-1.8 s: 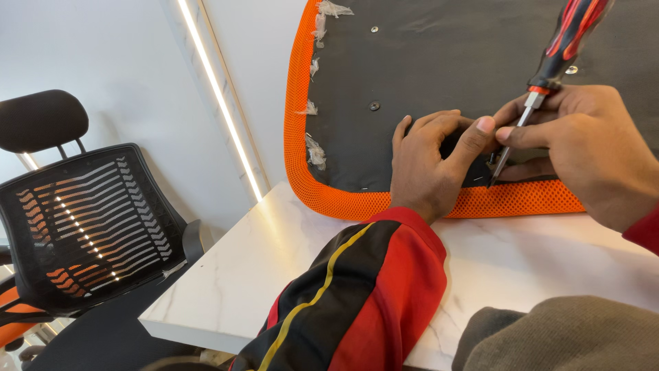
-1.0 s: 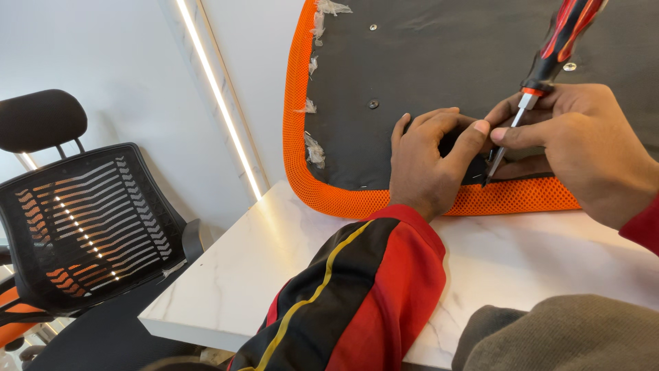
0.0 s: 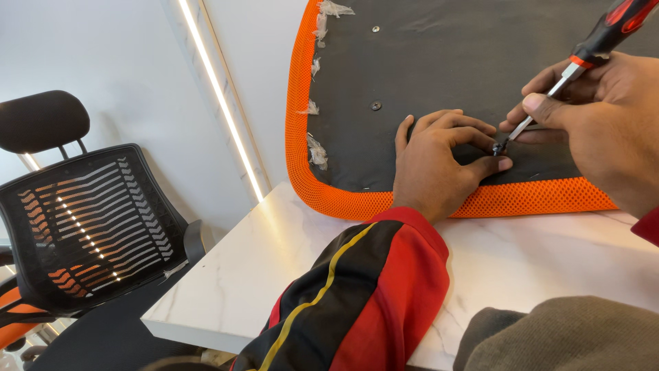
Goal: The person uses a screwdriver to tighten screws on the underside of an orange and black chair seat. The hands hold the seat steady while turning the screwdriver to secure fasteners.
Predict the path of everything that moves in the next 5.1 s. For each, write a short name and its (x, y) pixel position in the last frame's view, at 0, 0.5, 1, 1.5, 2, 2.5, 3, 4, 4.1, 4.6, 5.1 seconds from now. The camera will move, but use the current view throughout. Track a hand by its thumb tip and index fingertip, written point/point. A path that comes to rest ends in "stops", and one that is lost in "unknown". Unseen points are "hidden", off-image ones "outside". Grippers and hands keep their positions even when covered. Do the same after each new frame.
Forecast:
red and black screwdriver: (582, 62) (589, 53) (567, 42) (577, 45) (571, 51) (503, 85) (542, 61) (536, 52) (554, 45) (553, 40) (553, 101)
right hand: (534, 97)/(529, 98) (539, 87)/(531, 89) (526, 88)/(526, 91) (528, 84)/(527, 89) (526, 93)/(526, 95) (506, 113)/(501, 107) (524, 98)/(509, 99) (516, 99)/(508, 100) (521, 96)/(513, 94) (517, 95)/(517, 91) (512, 96)/(515, 101)

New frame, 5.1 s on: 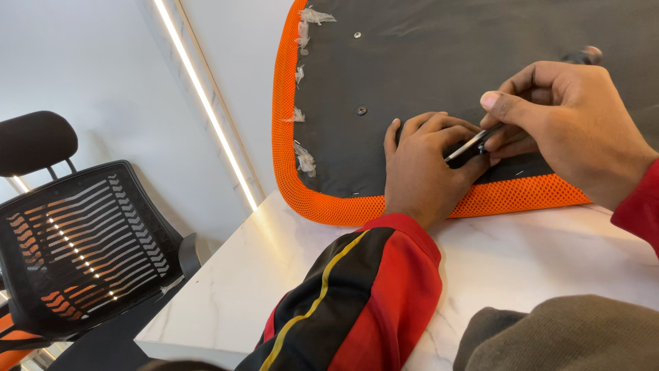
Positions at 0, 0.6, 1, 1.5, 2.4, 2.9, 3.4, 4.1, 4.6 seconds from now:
red and black screwdriver: (530, 103) (547, 88) (546, 79) (544, 63) (520, 73) (557, 59) (574, 41) (561, 42) (538, 70)
small black screw: (482, 148) hidden hidden hidden hidden hidden hidden hidden (507, 145)
left hand: (491, 158)/(482, 146) (491, 133)/(488, 131) (497, 137)/(491, 121) (506, 143)/(503, 93) (503, 149)/(496, 85) (508, 144)/(499, 69) (521, 140)/(506, 123) (523, 137)/(509, 130) (524, 157)/(516, 133)
right hand: (491, 100)/(494, 105) (501, 114)/(499, 119) (501, 113)/(510, 95) (512, 106)/(516, 77) (527, 93)/(567, 57) (539, 84)/(518, 84) (543, 83)/(547, 71) (532, 86)/(542, 67) (514, 105)/(525, 91)

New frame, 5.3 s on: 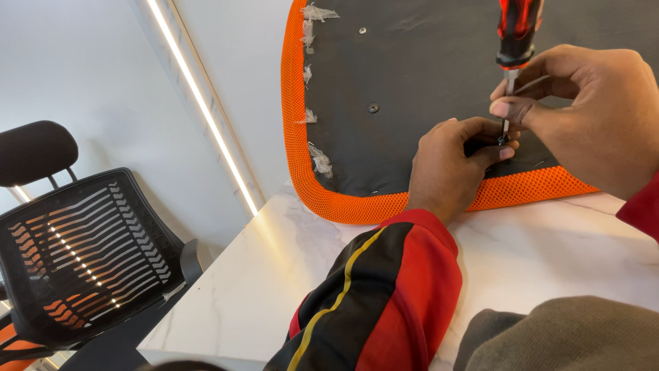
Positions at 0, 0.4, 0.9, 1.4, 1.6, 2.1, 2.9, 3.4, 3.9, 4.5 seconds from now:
red and black screwdriver: (513, 66) (511, 69) (533, 54) (517, 57) (521, 54) (539, 47) (500, 70) (541, 41) (511, 57) (539, 46)
right hand: (502, 107)/(509, 92) (501, 110)/(508, 97) (524, 94)/(501, 88) (500, 102)/(506, 95) (506, 102)/(519, 84) (526, 93)/(513, 76) (504, 104)/(501, 92) (525, 88)/(514, 71) (509, 101)/(508, 88) (527, 87)/(511, 80)

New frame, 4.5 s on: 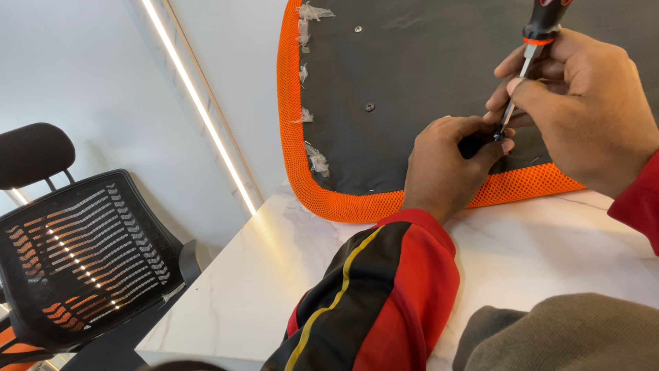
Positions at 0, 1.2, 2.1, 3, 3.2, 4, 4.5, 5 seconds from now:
red and black screwdriver: (536, 41) (533, 38) (534, 39) (522, 45) (527, 41) (521, 46) (536, 39) (524, 44)
right hand: (525, 82)/(508, 75) (516, 79)/(513, 74) (521, 81)/(510, 77) (513, 93)/(514, 72) (518, 93)/(507, 73) (508, 85)/(520, 69) (514, 81)/(514, 70) (495, 96)/(514, 71)

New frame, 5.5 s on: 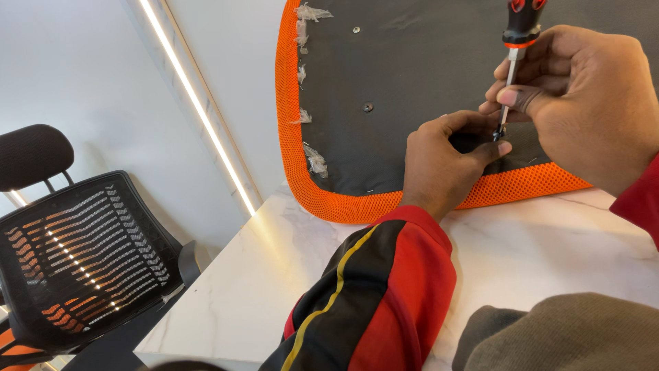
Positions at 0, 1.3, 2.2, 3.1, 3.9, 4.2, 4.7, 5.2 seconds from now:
red and black screwdriver: (519, 44) (525, 41) (513, 45) (511, 50) (497, 59) (513, 40) (540, 37) (553, 45)
left hand: (509, 145)/(497, 122) (514, 146)/(496, 139) (506, 148)/(497, 135) (510, 142)/(509, 123) (516, 142)/(502, 133) (517, 141)/(503, 134) (508, 142)/(509, 129) (515, 144)/(501, 133)
right hand: (510, 90)/(506, 70) (505, 85)/(507, 75) (506, 85)/(505, 70) (497, 92)/(509, 75) (500, 89)/(502, 78) (508, 79)/(510, 66) (529, 79)/(508, 73) (510, 80)/(512, 70)

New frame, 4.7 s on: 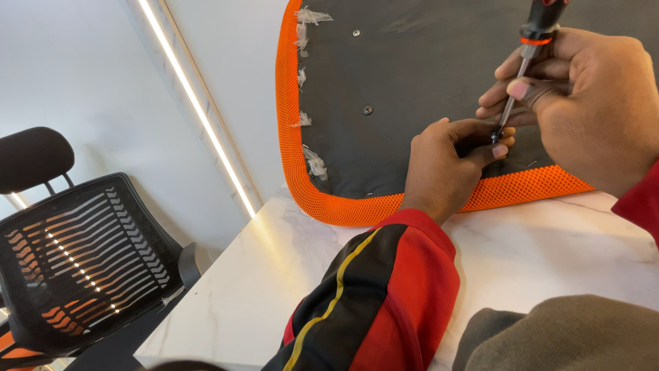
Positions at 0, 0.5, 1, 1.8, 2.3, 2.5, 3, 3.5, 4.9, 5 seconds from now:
red and black screwdriver: (534, 42) (548, 50) (523, 48) (533, 37) (527, 42) (530, 41) (545, 37) (563, 33) (508, 104) (510, 103)
left hand: (505, 145)/(506, 133) (511, 147)/(498, 136) (513, 150)/(501, 138) (509, 150)/(496, 139) (516, 150)/(494, 144) (514, 153)/(492, 142) (507, 148)/(502, 134) (514, 148)/(492, 140) (492, 148)/(467, 157) (489, 146)/(470, 154)
right hand: (525, 84)/(504, 78) (506, 84)/(507, 75) (496, 92)/(520, 77) (507, 84)/(504, 82) (501, 88)/(498, 83) (503, 90)/(498, 86) (511, 85)/(506, 82) (522, 80)/(512, 74) (486, 94)/(484, 109) (486, 96)/(484, 108)

